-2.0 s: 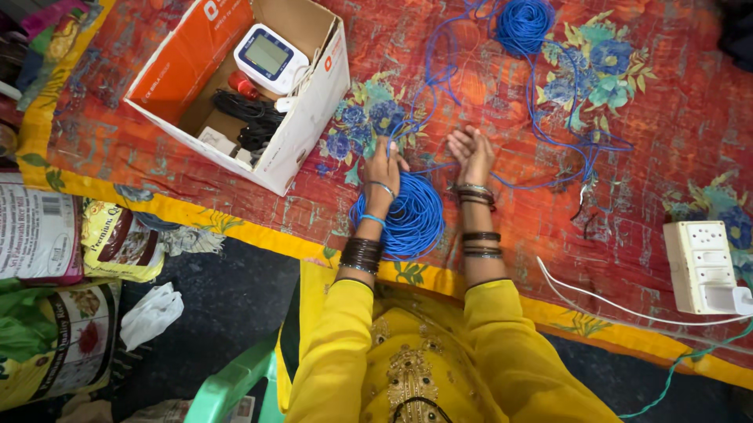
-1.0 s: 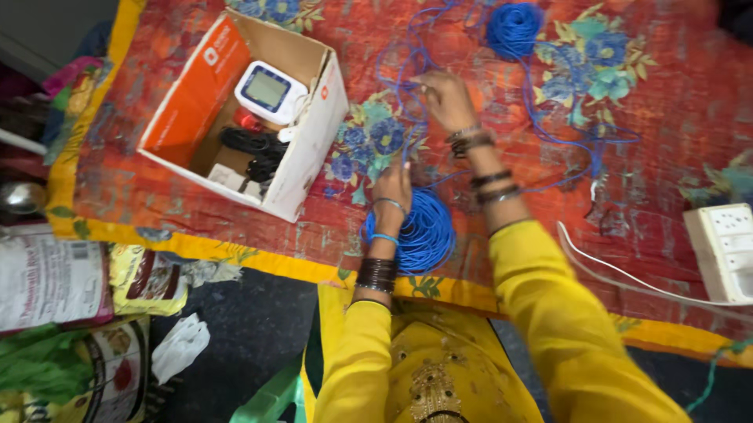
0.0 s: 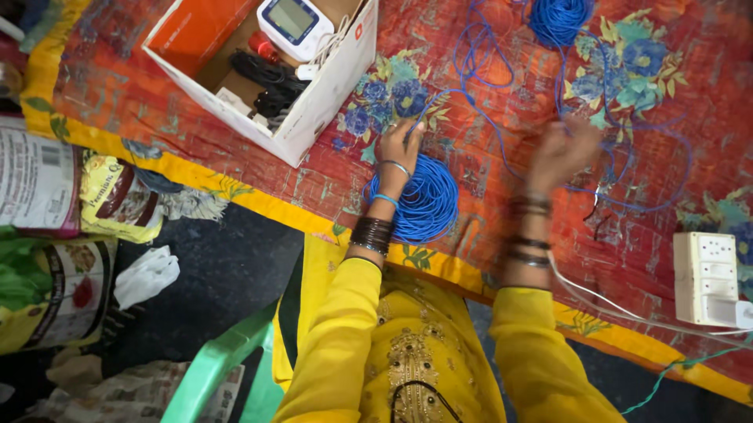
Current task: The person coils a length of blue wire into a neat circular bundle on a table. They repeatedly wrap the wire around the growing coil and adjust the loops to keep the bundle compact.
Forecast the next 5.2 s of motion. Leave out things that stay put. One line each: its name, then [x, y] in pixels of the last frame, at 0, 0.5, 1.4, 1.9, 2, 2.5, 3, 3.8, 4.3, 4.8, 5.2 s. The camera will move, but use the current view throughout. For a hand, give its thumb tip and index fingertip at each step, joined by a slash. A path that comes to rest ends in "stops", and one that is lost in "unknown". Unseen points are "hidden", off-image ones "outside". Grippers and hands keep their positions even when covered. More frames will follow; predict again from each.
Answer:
coil of blue wire: [415, 199] [416, 196] [411, 196] [413, 196] [412, 196] [414, 194] [428, 189] [420, 187] [418, 177] [415, 170] [402, 184]
left hand: [420, 125]/[418, 124] [416, 126]/[414, 124] [427, 132]/[427, 123] [431, 132]/[424, 129] [430, 131]/[423, 128] [427, 130]/[421, 130] [401, 180]/[385, 162] [435, 167]/[429, 129] [405, 149]/[395, 135] [396, 151]/[383, 137] [440, 147]/[445, 123]
right hand: [557, 123]/[561, 122] [520, 85]/[498, 83] [440, 126]/[437, 103] [460, 191]/[471, 190] [458, 203]/[466, 200] [426, 200]/[457, 204] [429, 165]/[428, 140] [419, 157]/[435, 142] [449, 145]/[456, 148] [420, 176]/[450, 146] [419, 167]/[416, 149]

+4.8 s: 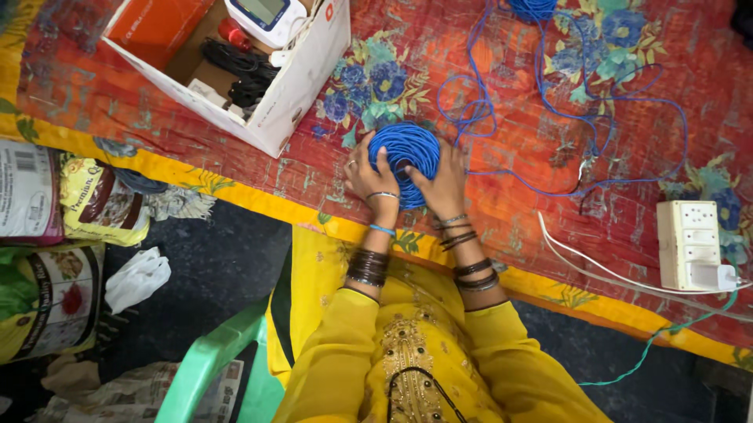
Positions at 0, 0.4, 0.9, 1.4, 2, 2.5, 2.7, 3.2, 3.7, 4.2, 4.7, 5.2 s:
coil of blue wire: [404, 163] [391, 178] [400, 186] stops
left hand: [383, 145]/[369, 131] [428, 139]/[432, 113] [424, 140]/[418, 128] [433, 142]/[425, 139] [403, 121]/[404, 116] [389, 120]/[393, 118] [393, 121]/[397, 123] [390, 122]/[394, 116] [370, 123]/[377, 119] [376, 122]/[379, 119] [397, 127]/[402, 125] [399, 126]/[405, 119]
right hand: [409, 169]/[438, 137] [408, 160]/[404, 141] [456, 162]/[453, 149] [441, 162]/[446, 157] [540, 150]/[536, 152] [608, 172]/[596, 178] [585, 157]/[606, 145] [457, 129]/[459, 130] [616, 154]/[620, 159] [584, 163]/[608, 148] [431, 139]/[433, 130] [443, 191]/[450, 183]

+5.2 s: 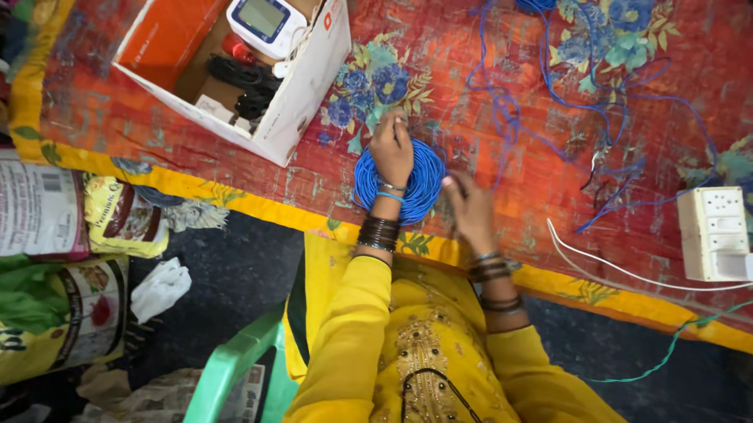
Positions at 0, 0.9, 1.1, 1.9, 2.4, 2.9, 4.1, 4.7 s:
coil of blue wire: [400, 181] [416, 166] [415, 163] [415, 170] [405, 176] stops
left hand: [396, 119]/[402, 112] [394, 165]/[378, 176] [400, 166]/[373, 158] [414, 154]/[407, 127] [389, 164]/[362, 153] [409, 134]/[394, 104] [455, 158]/[449, 148] [385, 106]/[387, 101]
right hand: [444, 181]/[452, 173] [416, 144]/[425, 116] [414, 143]/[430, 121] [429, 132]/[442, 131] [412, 177]/[444, 151] [411, 179]/[433, 146] [458, 159]/[465, 149] [569, 161]/[554, 162]

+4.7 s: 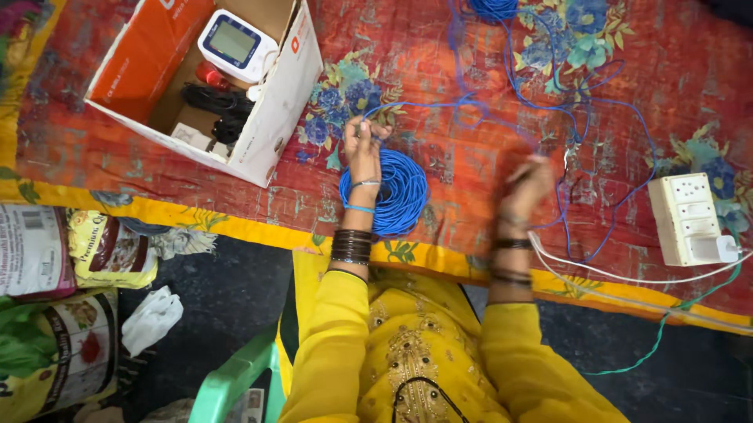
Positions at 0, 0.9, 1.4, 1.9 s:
left hand: [364, 124]/[365, 119] [383, 130]/[387, 129] [384, 131]/[386, 121] [414, 142]/[409, 141]
right hand: [545, 162]/[532, 163] [444, 155]/[448, 129] [473, 171]/[469, 160] [430, 219]/[432, 201]

